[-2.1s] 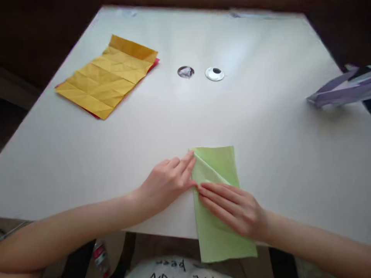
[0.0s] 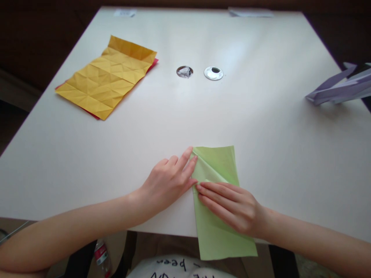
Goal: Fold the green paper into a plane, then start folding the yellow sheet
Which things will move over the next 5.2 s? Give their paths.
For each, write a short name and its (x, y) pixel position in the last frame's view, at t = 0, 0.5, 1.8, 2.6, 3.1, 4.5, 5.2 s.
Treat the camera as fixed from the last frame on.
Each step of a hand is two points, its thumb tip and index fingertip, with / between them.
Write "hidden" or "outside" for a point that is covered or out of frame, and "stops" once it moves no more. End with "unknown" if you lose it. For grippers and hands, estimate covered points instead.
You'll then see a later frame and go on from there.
left hand: (193, 177)/(195, 159) (193, 178)/(195, 158) (197, 180)/(196, 159) (196, 180)/(205, 167) (197, 181)/(202, 163) (195, 178)/(197, 157) (195, 177)/(190, 149)
right hand: (214, 205)/(202, 199) (213, 205)/(202, 200) (253, 187)/(228, 187) (267, 198)/(241, 196) (265, 198)/(241, 195) (238, 188)/(220, 176) (267, 208)/(242, 193)

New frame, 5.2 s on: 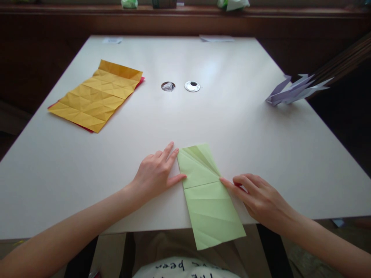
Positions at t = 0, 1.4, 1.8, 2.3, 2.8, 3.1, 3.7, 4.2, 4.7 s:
light green origami paper: (207, 193) (208, 154) (208, 155) (209, 154) (209, 156) (210, 155) (211, 153) (210, 147) (211, 149)
left hand: (183, 173)/(177, 150) (179, 166)/(181, 165) (180, 167)/(180, 169) (180, 166)/(181, 167) (181, 172)/(183, 171) (179, 167)/(180, 170) (177, 164)/(182, 165) (176, 162)/(179, 163) (175, 165)/(182, 167)
right hand: (242, 190)/(223, 181) (206, 159)/(200, 161) (211, 159)/(206, 160) (205, 167)/(201, 167) (201, 170)/(200, 170) (200, 176)/(200, 170) (203, 171)/(193, 164) (206, 164)/(196, 160) (205, 166)/(198, 163)

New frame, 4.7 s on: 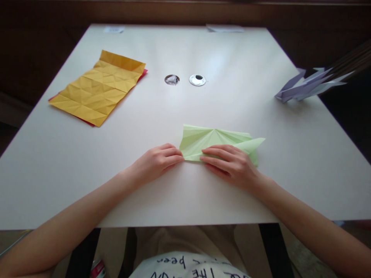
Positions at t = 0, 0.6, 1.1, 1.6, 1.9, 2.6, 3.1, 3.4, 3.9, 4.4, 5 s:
left hand: (179, 162)/(185, 164) (179, 160)/(183, 160) (180, 158)/(181, 160) (182, 163)/(190, 161) (182, 165)/(189, 164) (181, 167)/(188, 161) (183, 172)/(181, 161) (182, 168)/(179, 161) (187, 169)/(196, 162) stops
right hand: (209, 164)/(202, 160) (210, 162)/(201, 160) (209, 162)/(201, 160) (209, 164)/(201, 161) (210, 165)/(201, 165) (212, 165)/(204, 164) (212, 165)/(204, 164) (212, 165)/(204, 164) (216, 162)/(210, 164) (223, 158)/(223, 159) (223, 162)/(223, 163)

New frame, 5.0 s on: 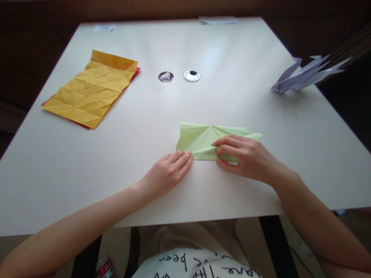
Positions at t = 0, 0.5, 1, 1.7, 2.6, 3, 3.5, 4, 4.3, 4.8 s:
light green origami paper: (213, 143) (211, 142) (210, 142) (211, 140) (204, 139) (204, 138) (203, 139) (203, 139) (203, 139) (201, 136)
left hand: (185, 167)/(193, 159) (184, 167)/(194, 160) (186, 169)/(195, 162) (201, 171)/(206, 157) (197, 165)/(200, 155) (196, 165)/(199, 156) (193, 164)/(196, 160) (167, 173)/(178, 162) (164, 173)/(171, 165) (191, 165)/(197, 150)
right hand: (220, 158)/(220, 159) (220, 156)/(220, 159) (220, 157)/(219, 162) (213, 159)/(203, 155) (214, 164)/(209, 141) (224, 150)/(225, 131) (223, 150)/(224, 132) (223, 151)/(224, 133) (223, 151)/(223, 134) (221, 148)/(222, 130)

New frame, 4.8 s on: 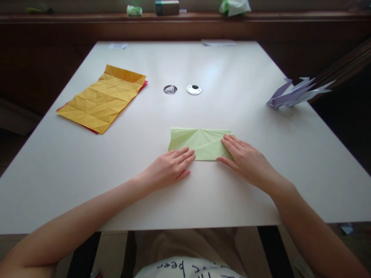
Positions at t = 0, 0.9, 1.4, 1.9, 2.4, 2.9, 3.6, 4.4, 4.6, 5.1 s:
light green origami paper: (201, 144) (189, 135) (190, 139) (194, 144) (212, 149) (212, 153) (212, 147) stops
left hand: (191, 171)/(197, 157) (169, 146)/(177, 142) (174, 150)/(177, 146) (180, 157)/(185, 152) (187, 174)/(193, 172) (193, 184)/(193, 171) (191, 182)/(185, 181) (191, 179)/(198, 168) (191, 179)/(198, 168) (186, 172)/(193, 169)
right hand: (219, 156)/(220, 140) (226, 144)/(226, 131) (222, 149)/(222, 131) (213, 159)/(201, 157) (215, 163)/(215, 164) (221, 174)/(218, 174) (214, 156)/(218, 160) (211, 154)/(216, 158) (207, 152)/(215, 157) (201, 152)/(207, 154)

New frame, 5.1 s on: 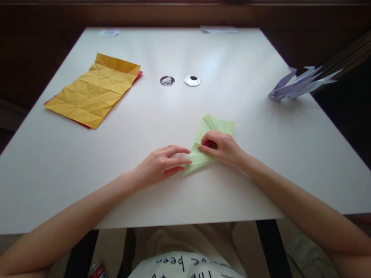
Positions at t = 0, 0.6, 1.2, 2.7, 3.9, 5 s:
left hand: (184, 168)/(191, 165) (187, 177)/(194, 171) (187, 177)/(193, 171) (184, 187)/(178, 171) (193, 183)/(193, 161) (194, 183)/(196, 161)

